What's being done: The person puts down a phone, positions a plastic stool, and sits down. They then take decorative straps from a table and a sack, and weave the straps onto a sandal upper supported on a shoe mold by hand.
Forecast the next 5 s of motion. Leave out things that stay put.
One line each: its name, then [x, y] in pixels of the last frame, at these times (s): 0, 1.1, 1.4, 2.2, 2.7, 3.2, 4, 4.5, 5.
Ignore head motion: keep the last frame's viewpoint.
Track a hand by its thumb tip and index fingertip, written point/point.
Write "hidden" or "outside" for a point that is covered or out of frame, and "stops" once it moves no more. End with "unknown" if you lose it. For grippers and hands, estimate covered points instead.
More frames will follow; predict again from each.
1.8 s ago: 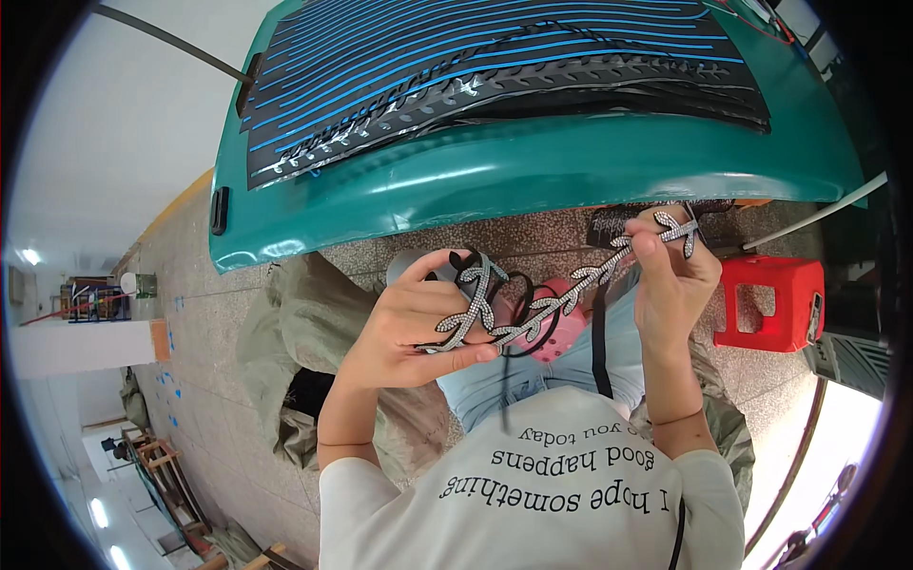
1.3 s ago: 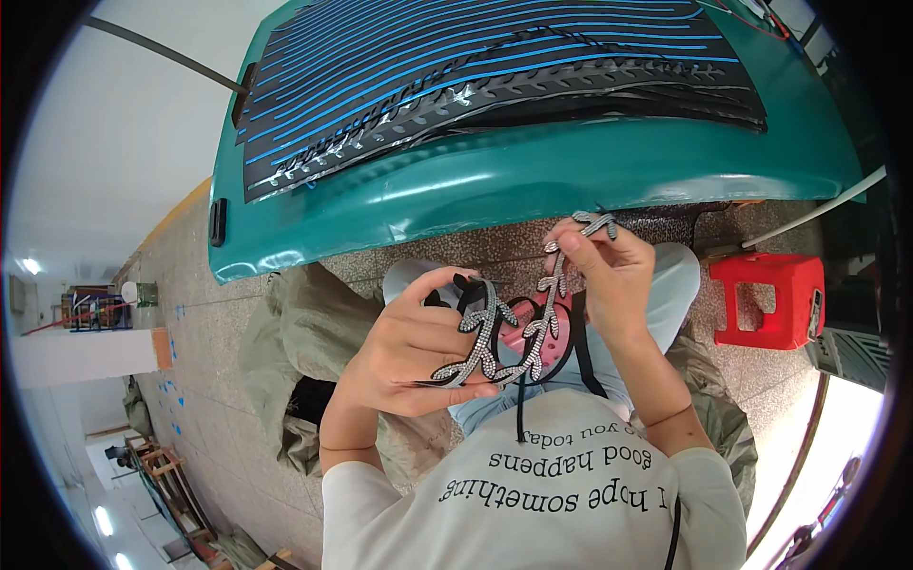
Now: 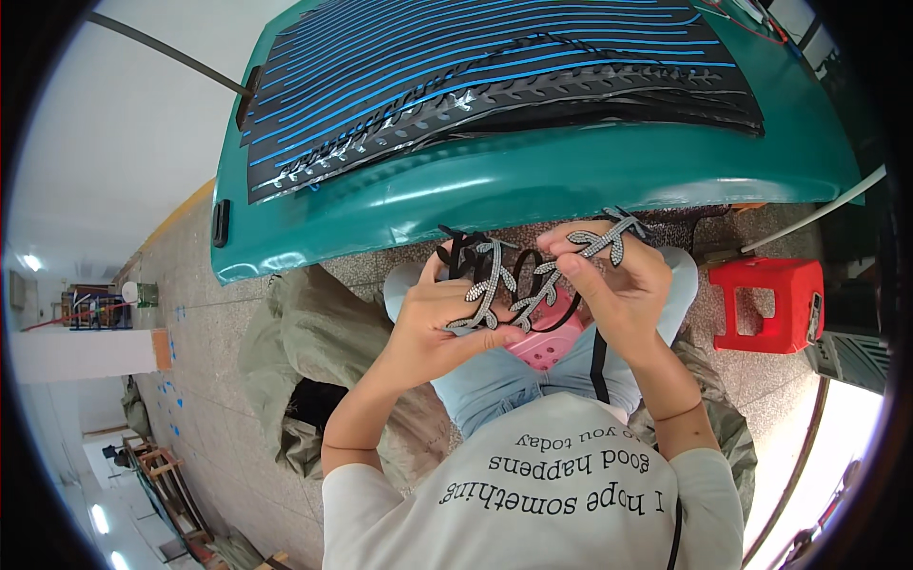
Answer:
coiled rhinestone leaf strap with black backing: [521, 285] [510, 272] [513, 272] [525, 291] [515, 301] [505, 295] [507, 281] [515, 288] [515, 291]
left hand: [517, 339]/[503, 318] [502, 325]/[498, 313] [503, 320]/[498, 309] [505, 349]/[500, 321] [508, 381]/[501, 356] [505, 369]/[503, 340] [497, 332]/[491, 312] [500, 356]/[491, 329] [505, 360]/[498, 332]
right hand: [565, 262]/[562, 250] [519, 292]/[526, 245] [540, 280]/[560, 216] [576, 271]/[591, 256] [558, 272]/[560, 252] [543, 271]/[517, 241] [571, 270]/[566, 243] [586, 253]/[593, 233] [570, 249]/[574, 231]

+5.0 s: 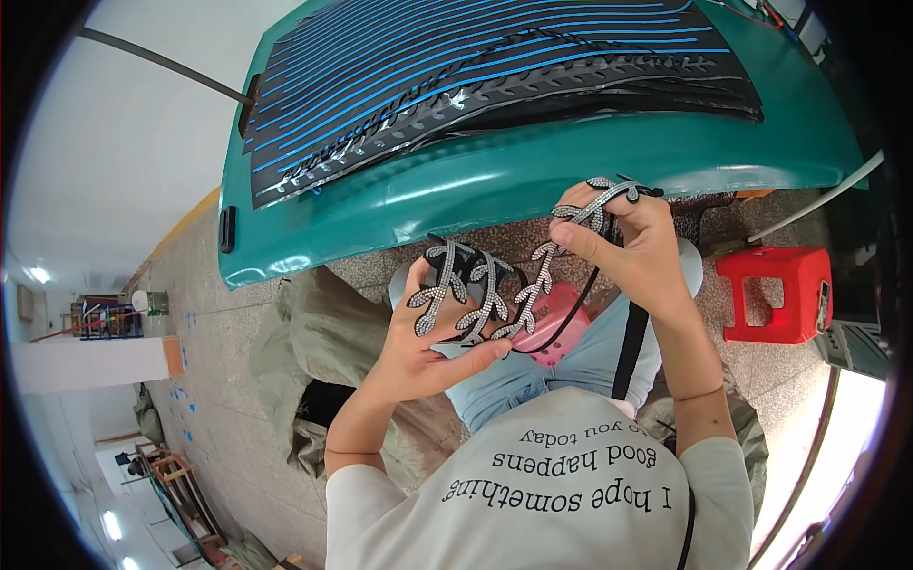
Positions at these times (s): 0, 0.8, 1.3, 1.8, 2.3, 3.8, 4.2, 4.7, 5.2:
coiled rhinestone leaf strap with black backing: [506, 285] [493, 291] [497, 269] [491, 250] [368, 112] [501, 302] [501, 309] [502, 312] [508, 276]
left hand: [500, 355]/[491, 326] [491, 358]/[481, 334] [499, 326]/[502, 304] [479, 288]/[480, 282] [316, 187]/[316, 169] [508, 346]/[494, 333] [514, 361]/[502, 344] [514, 369]/[510, 345] [375, 309]/[448, 295]
right hand: [560, 240]/[564, 222] [526, 261]/[517, 251] [533, 257]/[532, 241] [546, 251]/[551, 209] [538, 185]/[483, 34] [549, 296]/[559, 289] [546, 293]/[552, 288] [552, 299]/[561, 279] [550, 294]/[571, 273]

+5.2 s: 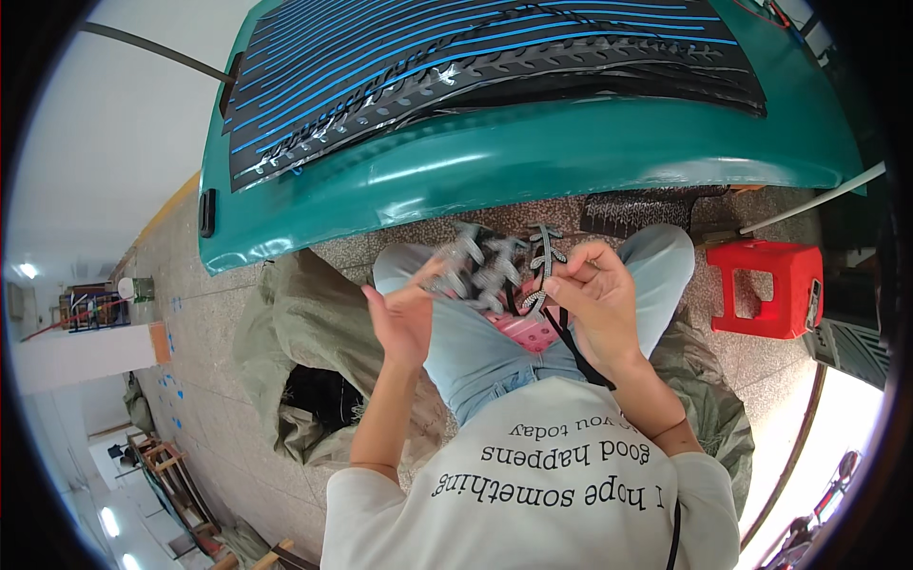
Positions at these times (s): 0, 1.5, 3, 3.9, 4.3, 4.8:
coiled rhinestone leaf strap with black backing: [502, 268] [498, 289] [498, 261] [508, 300] stops
left hand: [356, 302]/[436, 286] [507, 328]/[494, 316] [525, 297]/[517, 273] [521, 347]/[514, 329] [521, 353]/[511, 342] [515, 352]/[508, 338]
right hand: [549, 288]/[571, 266] [553, 255]/[559, 243] [527, 271]/[551, 238] [546, 253]/[552, 244] [542, 260]/[545, 252] [536, 258]/[529, 250]

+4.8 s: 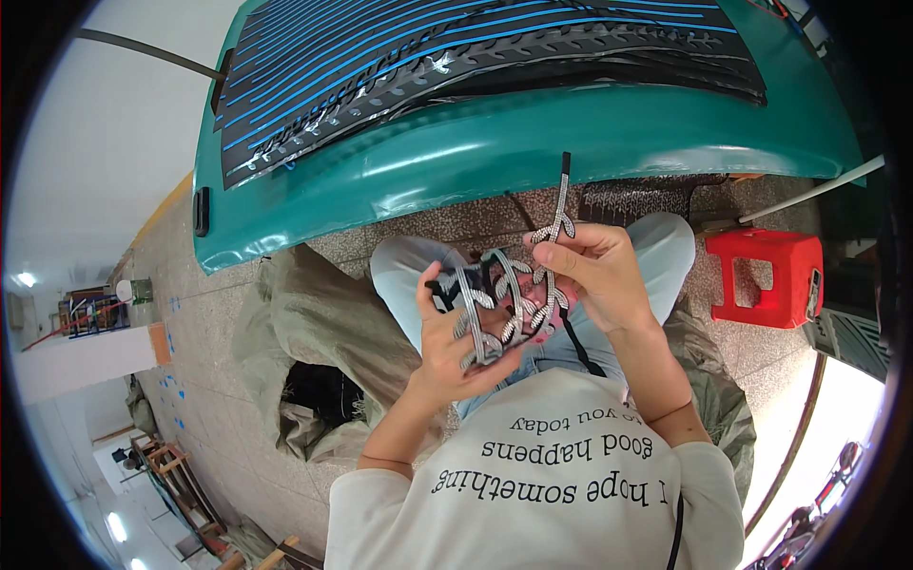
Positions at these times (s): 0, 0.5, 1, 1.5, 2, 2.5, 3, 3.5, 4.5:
coiled rhinestone leaf strap with black backing: [504, 299] [507, 277] [500, 279] [499, 290] [500, 302] [498, 309] [492, 304] [492, 295] [479, 391]
left hand: [516, 348]/[508, 335] [532, 311]/[526, 297] [527, 322]/[520, 304] [532, 339]/[509, 320] [533, 344]/[507, 345] [530, 356]/[506, 354] [528, 351]/[497, 350] [523, 334]/[506, 331] [470, 416]/[481, 405]
right hand: [537, 252]/[530, 243] [534, 245]/[533, 238] [544, 234]/[551, 201] [592, 217]/[578, 205] [569, 237]/[573, 230] [555, 249]/[560, 236] [554, 243]/[586, 209] [552, 208]/[542, 212] [548, 377]/[563, 357]

